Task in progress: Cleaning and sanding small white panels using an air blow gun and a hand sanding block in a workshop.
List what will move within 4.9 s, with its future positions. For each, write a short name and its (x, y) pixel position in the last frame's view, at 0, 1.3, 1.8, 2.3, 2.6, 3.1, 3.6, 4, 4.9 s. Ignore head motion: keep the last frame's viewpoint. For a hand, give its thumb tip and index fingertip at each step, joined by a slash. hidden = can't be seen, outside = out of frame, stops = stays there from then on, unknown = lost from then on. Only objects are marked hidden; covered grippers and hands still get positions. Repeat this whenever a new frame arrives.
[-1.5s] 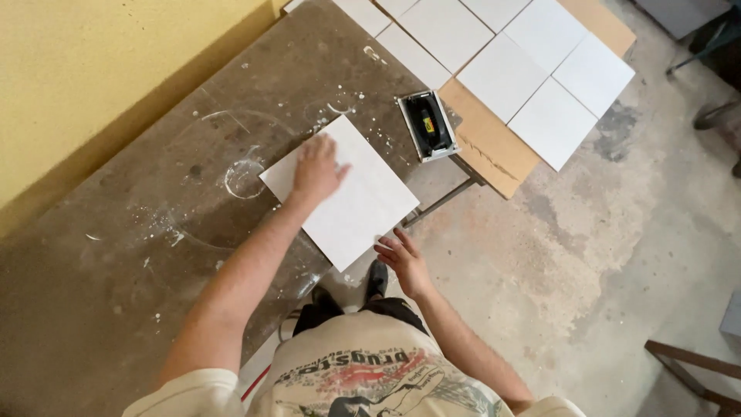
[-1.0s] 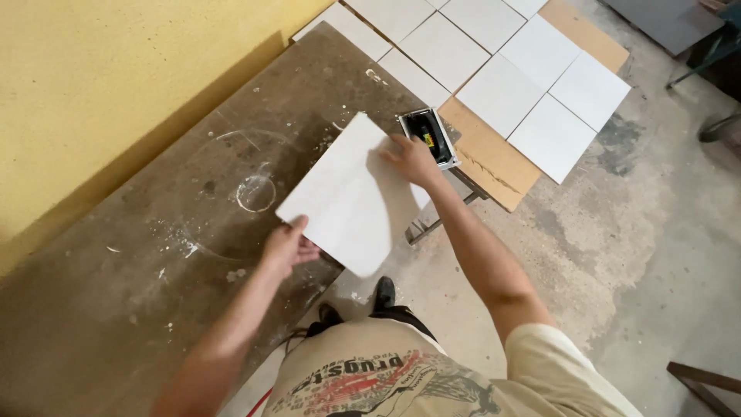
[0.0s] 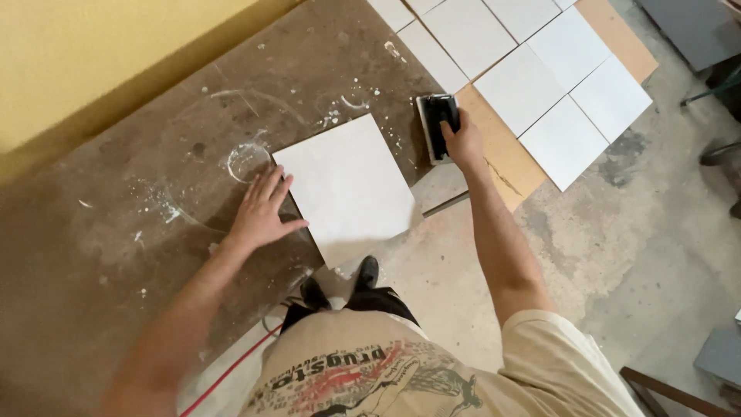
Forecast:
black hand sanding block: (440, 127) (378, 170) (356, 134) (325, 131) (378, 201) (389, 213) (376, 144) (371, 225) (341, 143)
left hand: (311, 227)/(292, 179) (319, 228)/(287, 159) stops
right hand: (441, 122)/(457, 109) (375, 170)/(390, 153) (356, 131)/(366, 111) (329, 130)/(337, 108) (380, 203)/(389, 179) (393, 218)/(400, 194) (384, 142)/(388, 120) (379, 231)/(383, 204) (346, 142)/(352, 117)

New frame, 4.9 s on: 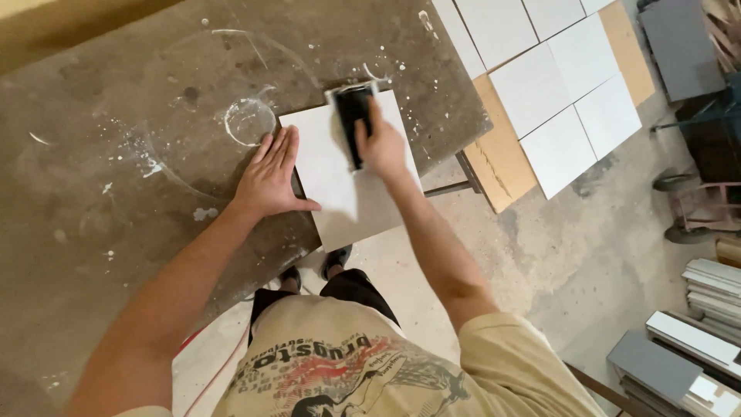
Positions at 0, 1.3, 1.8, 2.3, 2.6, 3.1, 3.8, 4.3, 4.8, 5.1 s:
black hand sanding block: (355, 125) (401, 175) (361, 102) (336, 122) (358, 149) (365, 162) (439, 128) (437, 104) stops
air blow gun with red hose: hidden hidden hidden hidden hidden hidden hidden hidden (114, 210) (396, 267)
left hand: (321, 213)/(297, 132) (322, 211)/(297, 127) (321, 220)/(294, 137) (340, 257)/(308, 214) (335, 253)/(291, 210) (336, 256)/(288, 211) (336, 255)/(287, 206) outside (139, 275)/(124, 266) (365, 328)/(361, 314)
right hand: (360, 124)/(371, 99) (408, 181)/(416, 155) (367, 101)/(376, 76) (336, 123)/(344, 96) (360, 151)/(367, 128) (368, 164)/(375, 141) (442, 129)/(458, 109) (458, 155)/(450, 149) (273, 300)/(291, 253) (397, 272)/(379, 257)

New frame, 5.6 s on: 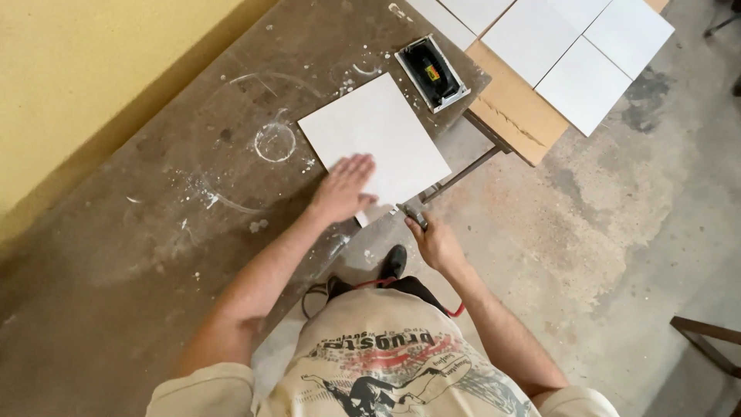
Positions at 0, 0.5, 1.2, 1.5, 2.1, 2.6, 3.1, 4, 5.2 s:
air blow gun with red hose: (415, 217) (423, 191) (411, 139) (425, 129) (462, 128) (490, 172) (430, 203) (464, 173) (446, 172)
left hand: (378, 200)/(376, 165) (399, 216)/(393, 174) (377, 142)/(353, 105) (382, 127)/(360, 95) (420, 121)/(399, 85) (443, 204)/(453, 171) (382, 247)/(387, 210) (432, 135)/(412, 97) (410, 112)/(382, 82)
right hand: (402, 222)/(417, 231) (406, 205)/(417, 213) (396, 157)/(409, 171) (409, 146)/(420, 162) (434, 149)/(445, 160) (461, 188)/(466, 208) (406, 219)/(418, 224) (448, 188)/(457, 202) (425, 185)/(433, 191)

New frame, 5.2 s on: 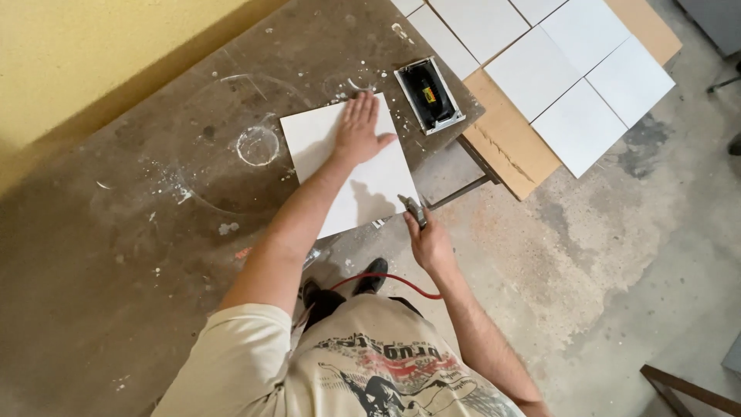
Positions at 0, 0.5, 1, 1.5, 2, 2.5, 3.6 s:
small white panel: (351, 166) (346, 170) (344, 176) (358, 167) (292, 250) outside outside
air blow gun with red hose: (415, 211) (367, 221) (101, 234) (59, 277) (57, 349) hidden hidden
left hand: (400, 135)/(377, 101) (356, 205)/(335, 158) (173, 271)/(176, 287) (125, 278)/(113, 296) (263, 412)/(275, 385) outside outside
right hand: (403, 212)/(412, 218) (368, 219)/(383, 226) (258, 223)/(257, 224) (413, 186)/(403, 185) (371, 241)/(360, 233) outside outside

